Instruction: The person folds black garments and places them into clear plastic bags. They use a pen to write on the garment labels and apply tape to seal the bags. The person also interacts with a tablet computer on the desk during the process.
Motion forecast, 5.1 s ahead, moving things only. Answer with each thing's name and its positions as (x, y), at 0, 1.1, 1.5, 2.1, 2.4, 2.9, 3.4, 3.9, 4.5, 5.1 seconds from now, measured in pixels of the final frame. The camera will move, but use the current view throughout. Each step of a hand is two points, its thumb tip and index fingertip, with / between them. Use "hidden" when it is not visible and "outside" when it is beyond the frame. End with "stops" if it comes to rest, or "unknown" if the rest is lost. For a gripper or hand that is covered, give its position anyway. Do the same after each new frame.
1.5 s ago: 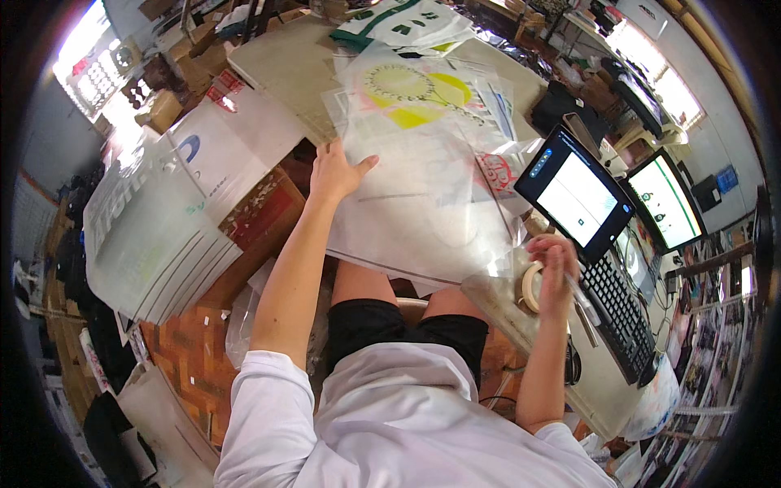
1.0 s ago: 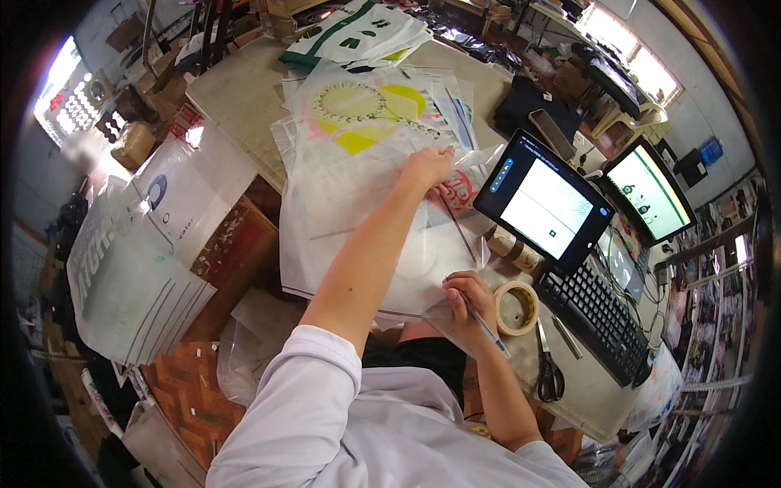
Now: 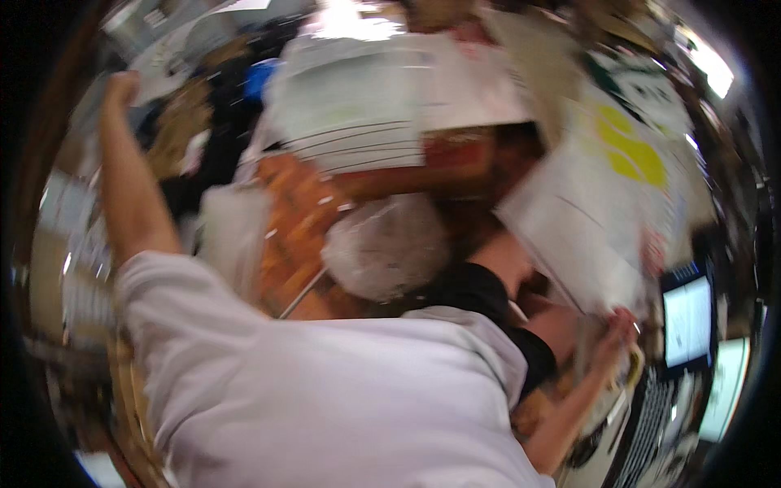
gray ballpoint pen: hidden hidden hidden (603, 445) (656, 411) (653, 388) (655, 390) (646, 391) (648, 405) (645, 413)
silver stylus: hidden hidden hidden (623, 420) (680, 383) (681, 367) (682, 371) (669, 370) (672, 391) (649, 411)
left hand: (141, 74)/(141, 82) (141, 218)/(137, 220) (188, 165)/(178, 160) (450, 134)/(460, 118) (650, 303)/(671, 248) (642, 314)/(660, 256) stops
right hand: (624, 315)/(616, 310) (632, 304)/(625, 302) (613, 315)/(616, 312) (618, 432)/(626, 429) (676, 388)/(680, 387) (678, 368)/(685, 366) (680, 373)/(686, 369) (669, 373)/(675, 369) (671, 392)/(676, 388) (656, 396)/(665, 397)

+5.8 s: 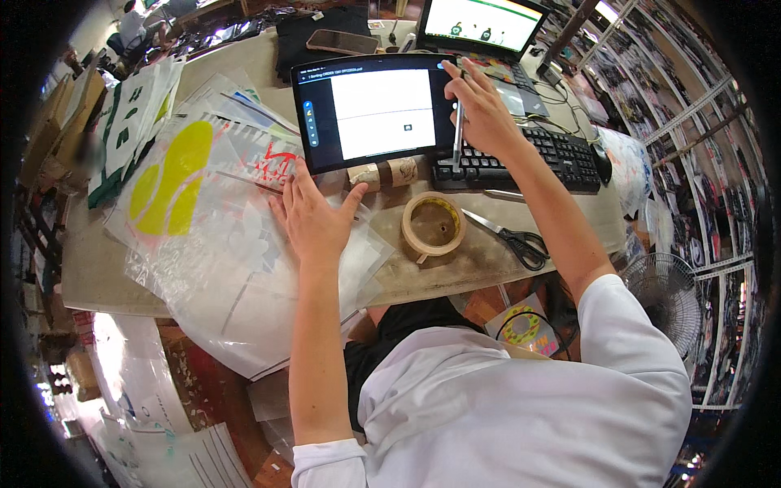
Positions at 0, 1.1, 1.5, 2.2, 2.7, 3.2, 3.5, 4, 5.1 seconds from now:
plastic sheets with yellow tennis heart print: (220, 244) (229, 258) (229, 229) (222, 290) (435, 184) (476, 334) (540, 346) (551, 341) hidden
gray ballpoint pen: (459, 128) (483, 207) stops
left hand: (364, 189)/(294, 161) (217, 349)/(208, 346) (217, 336)/(208, 327) (221, 356)/(213, 336) (307, 394)/(220, 308) (529, 313)/(518, 224) (471, 297)/(446, 232) (423, 309)/(398, 265) (352, 157)/(350, 137)
right hand: (456, 109)/(453, 96) (337, 347)/(301, 324) (354, 218)/(346, 208) (324, 367)/(285, 345) (669, 157)/(661, 142) (571, 358)/(569, 355) (567, 387)/(567, 387) (566, 337)/(576, 335) (556, 222)/(553, 219)

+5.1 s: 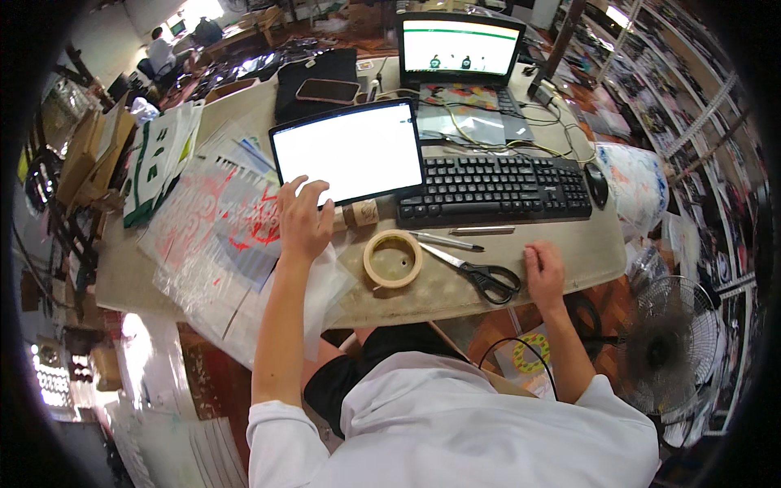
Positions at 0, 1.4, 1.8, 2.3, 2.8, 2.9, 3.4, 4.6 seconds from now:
left hand: (325, 200)/(323, 183) (304, 201)/(296, 169) (306, 197)/(293, 164) (309, 202)/(305, 172) (306, 201)/(299, 172) (307, 200)/(301, 172) (307, 200)/(305, 177) (309, 198)/(309, 176)

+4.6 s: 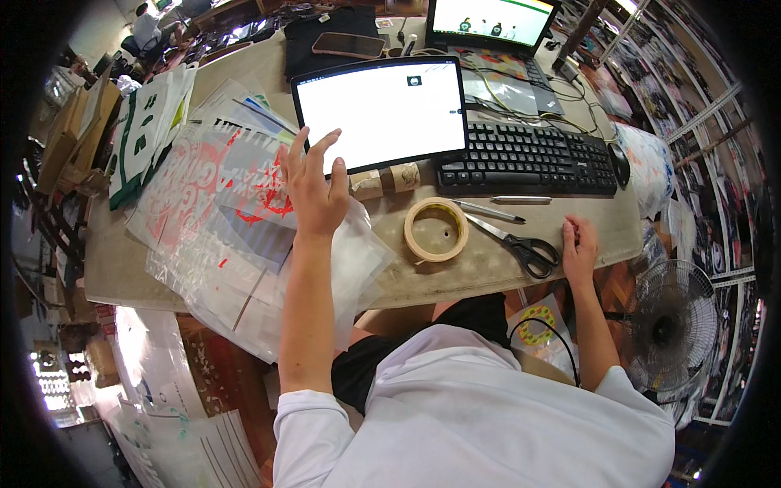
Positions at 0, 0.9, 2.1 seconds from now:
left hand: (339, 160)/(339, 135) (359, 164)/(361, 138) (237, 142)/(250, 117)
right hand: (569, 224)/(569, 219) (569, 224)/(569, 217) (587, 253)/(584, 230)

